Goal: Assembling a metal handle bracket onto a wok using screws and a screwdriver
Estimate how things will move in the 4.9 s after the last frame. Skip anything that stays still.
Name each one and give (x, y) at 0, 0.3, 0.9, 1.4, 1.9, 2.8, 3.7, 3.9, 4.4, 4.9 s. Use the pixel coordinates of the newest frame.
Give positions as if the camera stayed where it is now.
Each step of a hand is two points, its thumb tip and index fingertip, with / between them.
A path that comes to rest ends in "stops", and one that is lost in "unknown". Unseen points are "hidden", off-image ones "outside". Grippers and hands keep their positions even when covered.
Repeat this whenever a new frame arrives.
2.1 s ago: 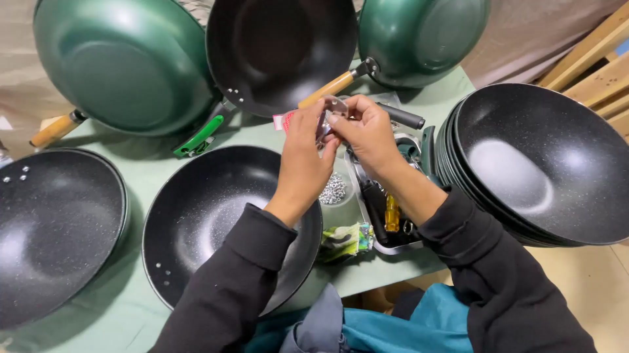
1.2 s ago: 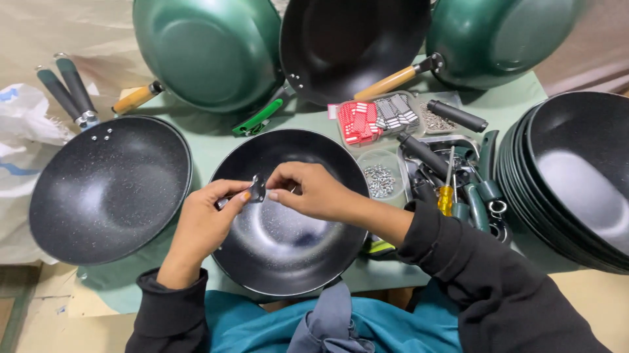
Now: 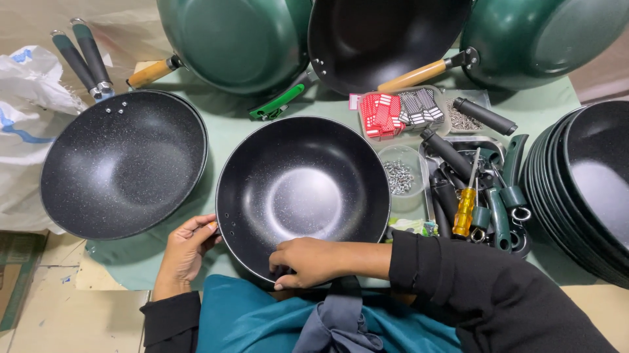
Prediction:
metal handle bracket: (210, 229) (204, 219) (204, 229) (205, 225) (200, 225) stops
right hand: (278, 288)/(275, 274) (280, 288)/(278, 275) (285, 291)/(284, 275) (334, 182)/(325, 177) (406, 168)/(397, 169) (401, 169)/(393, 168) (396, 164)/(386, 163) (395, 163)/(387, 162) (396, 165)/(388, 165) (389, 166)/(393, 166)

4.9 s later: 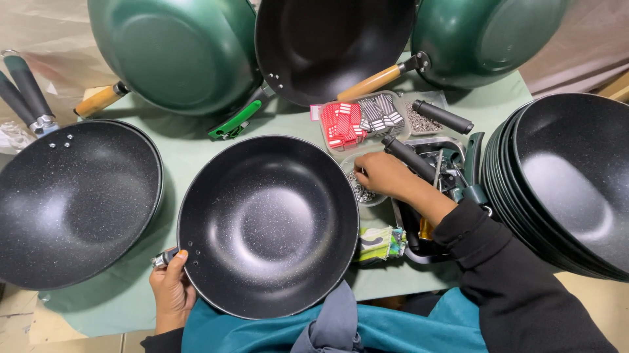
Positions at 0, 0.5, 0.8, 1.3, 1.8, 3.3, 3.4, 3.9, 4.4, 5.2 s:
right hand: (357, 174)/(362, 173) (365, 182)/(358, 185) (364, 183)/(357, 185) (359, 183)/(355, 183) (360, 178)/(364, 175) (357, 168)/(352, 158) (360, 168)/(354, 166) (358, 170)/(355, 163) (358, 185)/(353, 181) (357, 180)/(356, 180)

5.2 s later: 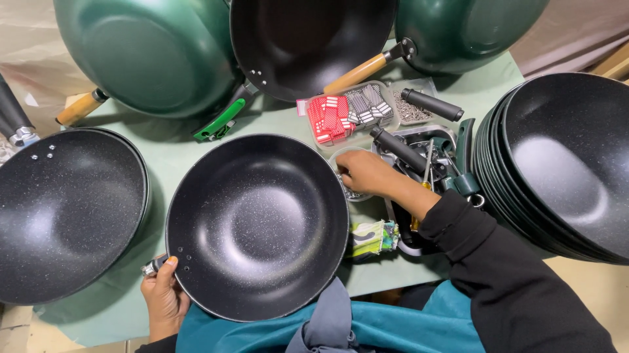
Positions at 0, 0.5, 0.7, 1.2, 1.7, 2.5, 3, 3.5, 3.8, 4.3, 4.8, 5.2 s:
small silver screw: hidden hidden hidden hidden (338, 138) (187, 243) (185, 251) stops
right hand: (348, 175)/(346, 175) (342, 187)/(343, 184) (338, 186)/(341, 180) (343, 173)/(341, 171) (342, 141)/(343, 145) (185, 240)/(193, 240) (186, 247)/(192, 246) (189, 248)/(192, 246) (186, 250)/(189, 247) (180, 250)/(184, 248) (189, 249)/(193, 245) (185, 251)/(188, 250)

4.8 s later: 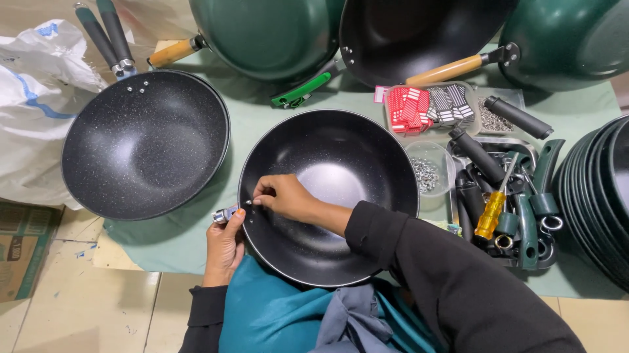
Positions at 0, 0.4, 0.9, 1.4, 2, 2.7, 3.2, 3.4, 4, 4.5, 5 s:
metal handle bracket: (226, 214) (225, 213) (225, 213) (226, 216) (225, 216) (198, 207) (191, 210) (187, 214) (186, 225) (193, 231) (213, 243)
black speckled wok with green outside: (328, 198) (329, 198) (328, 198) (327, 198) (326, 199) (305, 200) (300, 200) (296, 202) (294, 203) (298, 204) (307, 205)
left hand: (248, 208)/(242, 211) (246, 210)/(241, 207) (247, 209)/(241, 204) (246, 215)/(238, 205) (249, 209)/(241, 202) (226, 194)/(219, 192) (223, 200)/(211, 198) (218, 202)/(208, 202) (217, 215)/(200, 209) (213, 212)/(209, 200) (224, 213)/(228, 181)
right hand: (253, 200)/(256, 198) (250, 201)/(253, 201) (252, 203)/(251, 203) (252, 213)/(250, 201) (251, 214)/(249, 202) (231, 211)/(223, 192) (224, 213)/(216, 197) (218, 219)/(212, 200) (219, 223)/(210, 206) (226, 225)/(217, 208) (241, 216)/(228, 204)

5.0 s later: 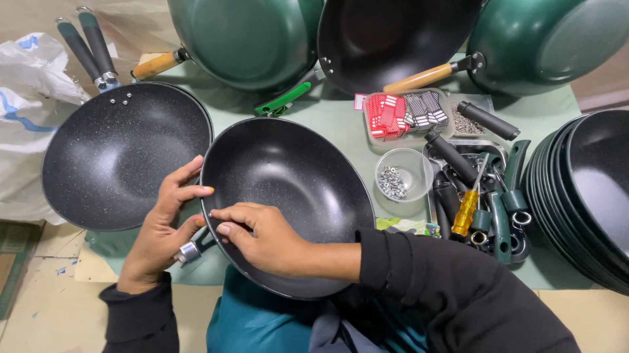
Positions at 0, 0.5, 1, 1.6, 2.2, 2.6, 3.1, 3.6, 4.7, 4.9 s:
metal handle bracket: (195, 248) (206, 245) (209, 246) (211, 247) (212, 244) (210, 243) (211, 241) (211, 239) hidden hidden
black speckled wok with green outside: (288, 208) (292, 207) (292, 208) (297, 206) (301, 206) (301, 206) (301, 206) (300, 205) (300, 199) (301, 199)
left hand: (206, 218)/(210, 187) (206, 213)/(200, 208) (206, 217)/(206, 220) (209, 220)/(211, 220) (200, 220)/(206, 217) stops
right hand: (223, 221)/(210, 210) (219, 223)/(212, 211) (218, 225)/(213, 216) (214, 201)/(212, 203) (202, 217)/(203, 218) (205, 219)/(203, 218) (207, 219)/(205, 219) (229, 212)/(226, 210) (193, 227)/(192, 224) (195, 222)/(195, 221)

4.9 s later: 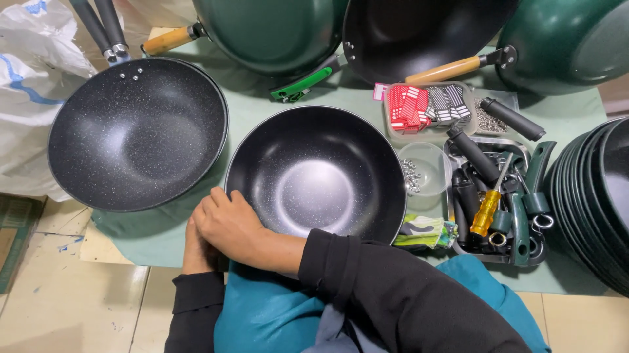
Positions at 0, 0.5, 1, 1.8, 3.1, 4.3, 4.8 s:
metal handle bracket: hidden hidden (214, 204) (217, 206) (219, 206) (200, 218) (192, 219)
black speckled wok with green outside: (316, 193) (318, 192) (319, 194) (320, 195) (320, 195) (306, 190) (294, 184)
left hand: (212, 208)/(215, 206) (219, 205)/(219, 202) (230, 203)/(226, 198) (243, 198)/(230, 188) (236, 192)/(229, 188) (219, 198)/(215, 194) (202, 194)/(204, 191)
right hand: (208, 212)/(207, 210) (211, 199)/(211, 197) (222, 183)/(213, 171) (244, 191)/(242, 188) (244, 188)/(243, 186) (229, 252)/(227, 195) (228, 247)/(217, 191)

